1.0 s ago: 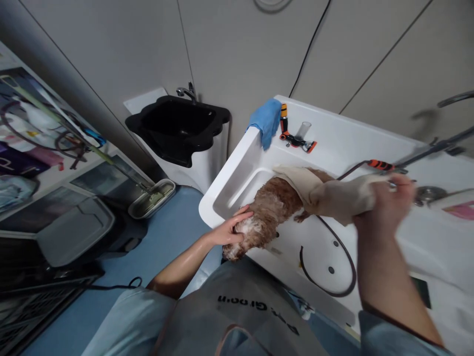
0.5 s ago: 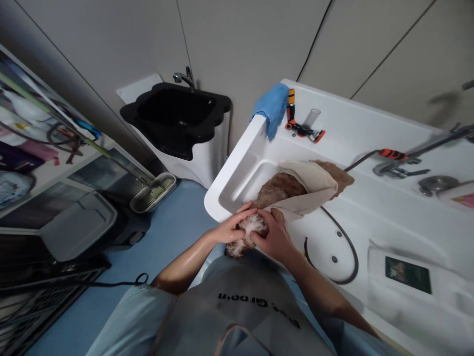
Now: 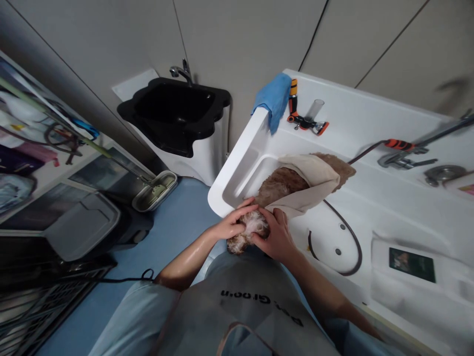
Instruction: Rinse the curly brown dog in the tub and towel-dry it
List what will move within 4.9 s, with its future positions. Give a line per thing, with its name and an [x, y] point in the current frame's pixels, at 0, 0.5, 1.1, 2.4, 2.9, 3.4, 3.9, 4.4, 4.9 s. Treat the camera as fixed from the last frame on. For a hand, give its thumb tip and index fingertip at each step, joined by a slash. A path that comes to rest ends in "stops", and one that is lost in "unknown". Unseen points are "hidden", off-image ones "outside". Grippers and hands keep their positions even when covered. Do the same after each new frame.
left hand: [247, 228]/[260, 207] [246, 228]/[259, 209] [239, 236]/[255, 211] [242, 230]/[255, 208] stops
right hand: [255, 231]/[257, 208] [254, 234]/[257, 211] [252, 230]/[256, 214] [250, 234]/[255, 211] [249, 233]/[254, 210] [249, 232]/[255, 209] [249, 229]/[256, 208] [257, 220]/[256, 211] [256, 218]/[257, 210]

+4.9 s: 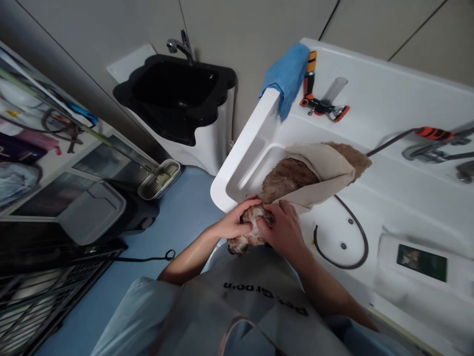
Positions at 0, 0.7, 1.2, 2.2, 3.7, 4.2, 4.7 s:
wet curly brown dog: [281, 186] [280, 186] [281, 185] [281, 184] [285, 180] stops
left hand: [250, 226]/[262, 201] [250, 228]/[261, 200] [252, 230]/[262, 201] [250, 228]/[261, 200] [254, 224]/[265, 194] [255, 223]/[265, 192] [258, 222]/[267, 191]
right hand: [262, 217]/[263, 208] [261, 224]/[262, 205] [261, 224]/[263, 205] [261, 228]/[263, 203] [263, 223]/[264, 198] [266, 221]/[266, 196] [266, 221]/[268, 196]

